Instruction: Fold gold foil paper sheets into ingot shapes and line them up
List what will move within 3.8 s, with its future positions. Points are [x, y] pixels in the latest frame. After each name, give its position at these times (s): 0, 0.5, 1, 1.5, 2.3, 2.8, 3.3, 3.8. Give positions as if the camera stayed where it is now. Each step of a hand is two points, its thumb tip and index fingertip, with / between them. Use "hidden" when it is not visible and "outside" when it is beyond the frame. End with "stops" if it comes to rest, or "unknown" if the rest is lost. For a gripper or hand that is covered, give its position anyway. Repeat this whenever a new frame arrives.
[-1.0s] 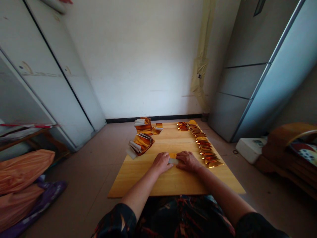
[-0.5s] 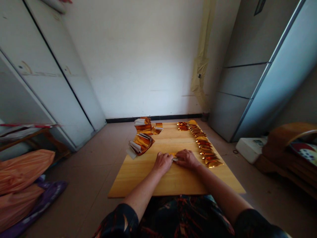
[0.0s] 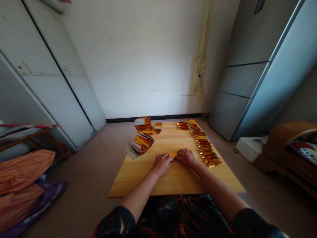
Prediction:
left hand: [170, 162]/[172, 161] [168, 163]/[172, 162] [170, 163]/[174, 163] [170, 165]/[173, 164] [170, 165]/[173, 163] [167, 157]/[166, 159] [167, 162]/[168, 162] [167, 159]/[167, 162]
right hand: [177, 157]/[176, 158] [176, 156]/[177, 157] [177, 157]/[176, 156] [178, 156]/[176, 156] [176, 159]/[177, 156] [174, 161]/[171, 163] unknown

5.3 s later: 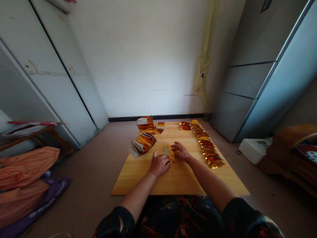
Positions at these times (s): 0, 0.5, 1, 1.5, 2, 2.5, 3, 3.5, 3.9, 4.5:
left hand: [169, 162]/[170, 162] [166, 163]/[169, 163] [166, 163]/[169, 164] [166, 164]/[169, 163] [167, 166]/[170, 162] [168, 165]/[170, 163] [163, 157]/[166, 159] [165, 157]/[166, 160] stops

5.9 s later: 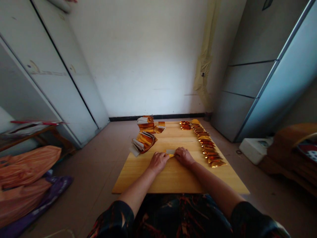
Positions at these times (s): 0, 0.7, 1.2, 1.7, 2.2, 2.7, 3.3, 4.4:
right hand: [176, 155]/[175, 156] [173, 153]/[173, 153] [173, 153]/[174, 153] [174, 155]/[174, 153] [173, 154]/[172, 151] [175, 151]/[172, 152] [171, 163]/[170, 161] [172, 159]/[169, 160]

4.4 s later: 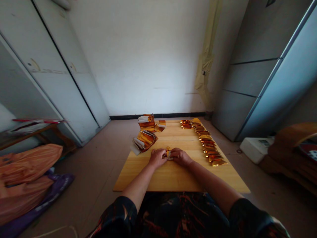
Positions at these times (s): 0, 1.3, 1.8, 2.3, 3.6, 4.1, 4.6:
right hand: [173, 157]/[169, 159] [174, 155]/[172, 153] [174, 154]/[170, 148] [170, 155]/[170, 154] [174, 157]/[171, 159] [174, 160]/[171, 159] [172, 156]/[171, 152]

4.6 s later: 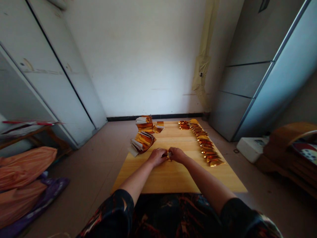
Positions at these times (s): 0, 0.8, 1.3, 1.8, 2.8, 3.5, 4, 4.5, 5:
right hand: [170, 157]/[169, 153] [171, 158]/[170, 160] [175, 156]/[174, 156] [172, 156]/[174, 156] [175, 150]/[176, 152] [175, 149]/[175, 150] [175, 149]/[175, 149] stops

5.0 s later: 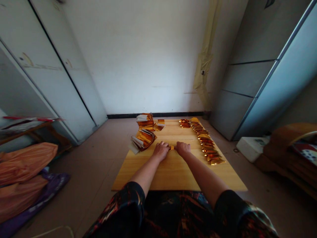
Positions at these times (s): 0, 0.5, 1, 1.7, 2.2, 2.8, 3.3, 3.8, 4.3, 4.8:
gold foil paper sheet: [172, 147] [170, 148] [169, 148] [171, 147] [170, 148] [170, 149] [165, 147] [164, 147] [165, 149] [163, 150]
left hand: [169, 149]/[172, 150] [167, 149]/[172, 148] [166, 150]/[170, 148] [166, 149]/[171, 148] [167, 151]/[170, 148] [169, 150]/[170, 149] [163, 149]/[166, 146] [163, 150]/[166, 145] [162, 152]/[166, 153] [159, 154]/[164, 153]
right hand: [177, 146]/[178, 146] [174, 148]/[171, 148] [168, 148]/[173, 148] [177, 149]/[176, 147] [175, 147]/[174, 147] [173, 149]/[173, 150] [168, 149]/[167, 148] [163, 152]/[167, 147] [168, 150]/[167, 148] [166, 150]/[168, 147]

